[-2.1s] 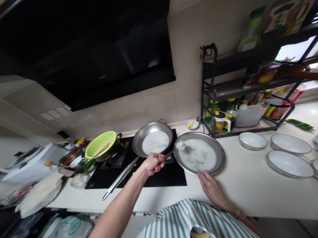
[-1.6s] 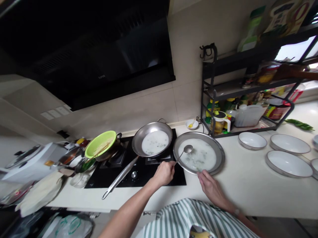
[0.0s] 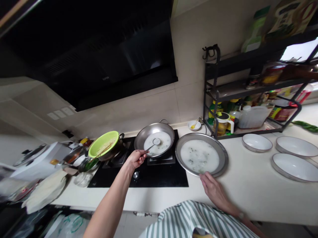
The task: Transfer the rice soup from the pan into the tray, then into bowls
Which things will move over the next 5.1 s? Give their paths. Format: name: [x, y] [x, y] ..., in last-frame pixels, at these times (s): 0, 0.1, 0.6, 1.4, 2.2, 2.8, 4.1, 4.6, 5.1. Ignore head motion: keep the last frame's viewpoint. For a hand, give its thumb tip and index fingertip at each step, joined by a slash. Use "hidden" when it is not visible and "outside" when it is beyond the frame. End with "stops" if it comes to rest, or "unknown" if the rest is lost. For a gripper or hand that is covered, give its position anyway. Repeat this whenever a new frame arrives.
small metal ladle: [152, 146] [152, 146] [155, 146] [181, 154] [184, 151] [150, 150] [158, 146] [181, 155] [186, 157]
left hand: [149, 152]/[148, 153] [149, 152]/[148, 153] [150, 153]/[150, 153] [174, 163]/[174, 165] [176, 163]/[177, 165] [147, 157]/[145, 160] [151, 154]/[152, 154] [174, 163]/[174, 166] [175, 174]/[178, 173]

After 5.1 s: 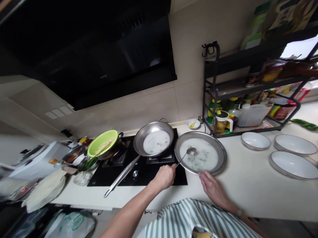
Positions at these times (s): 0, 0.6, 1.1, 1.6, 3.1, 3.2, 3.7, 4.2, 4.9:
small metal ladle: [185, 155] [153, 144] [154, 147] [151, 147] [180, 153] [181, 152] [172, 142] [141, 150] [151, 147]
left hand: [174, 173]/[177, 172] [152, 151]/[150, 154] [153, 151]/[150, 153] [148, 153]/[148, 154] [175, 166]/[174, 170] [174, 169]/[175, 171] [166, 156]/[166, 159] [137, 160]/[136, 162] [147, 153]/[147, 155]

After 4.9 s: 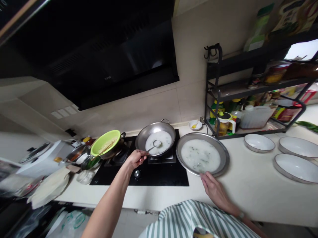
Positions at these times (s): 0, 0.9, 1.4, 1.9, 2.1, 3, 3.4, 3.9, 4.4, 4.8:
small metal ladle: [153, 147] [160, 144] [181, 154] [185, 153] [185, 152] [162, 147] [153, 145] [154, 147] [171, 145] [181, 154]
left hand: [149, 153]/[148, 155] [153, 152]/[154, 153] [175, 162]/[174, 166] [177, 171]/[179, 172] [178, 165]/[179, 168] unknown

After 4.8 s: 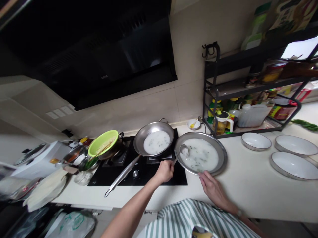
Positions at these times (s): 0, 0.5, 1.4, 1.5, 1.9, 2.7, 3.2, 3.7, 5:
small metal ladle: [179, 153] [185, 156] [148, 147] [151, 148] [151, 147] [163, 144] [179, 153] [184, 156] [151, 146]
left hand: [173, 167]/[175, 171] [178, 166]/[180, 169] [145, 154]/[143, 155] [147, 153]/[145, 155] [148, 153]/[147, 155] [156, 154]/[156, 155] [172, 167]/[174, 171] [177, 166]/[178, 170] [148, 152]/[146, 153]

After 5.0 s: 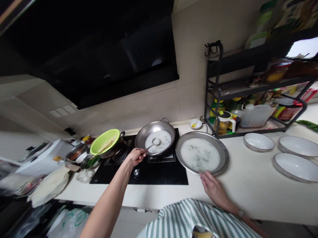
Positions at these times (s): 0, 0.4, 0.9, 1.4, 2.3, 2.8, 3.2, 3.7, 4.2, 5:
small metal ladle: [152, 145] [155, 145] [158, 144] [176, 150] [182, 149] [149, 147] [145, 146] [153, 145] [158, 144] [181, 151]
left hand: [149, 151]/[147, 152] [149, 152]/[150, 152] [152, 151]/[152, 152] [170, 158]/[169, 161] [174, 161]/[175, 163] [146, 154]/[146, 158] [142, 154]/[141, 156] [150, 151]/[148, 152] [152, 151]/[152, 152] [173, 167]/[176, 169]

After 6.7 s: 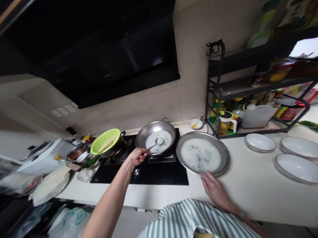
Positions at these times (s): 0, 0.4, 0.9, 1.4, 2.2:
small metal ladle: [155, 145] [159, 143] [182, 153] [189, 151] [147, 145]
left hand: [149, 151]/[149, 152] [153, 151]/[153, 152] [176, 161]/[175, 164] [177, 172]/[181, 165] [146, 152]/[145, 153]

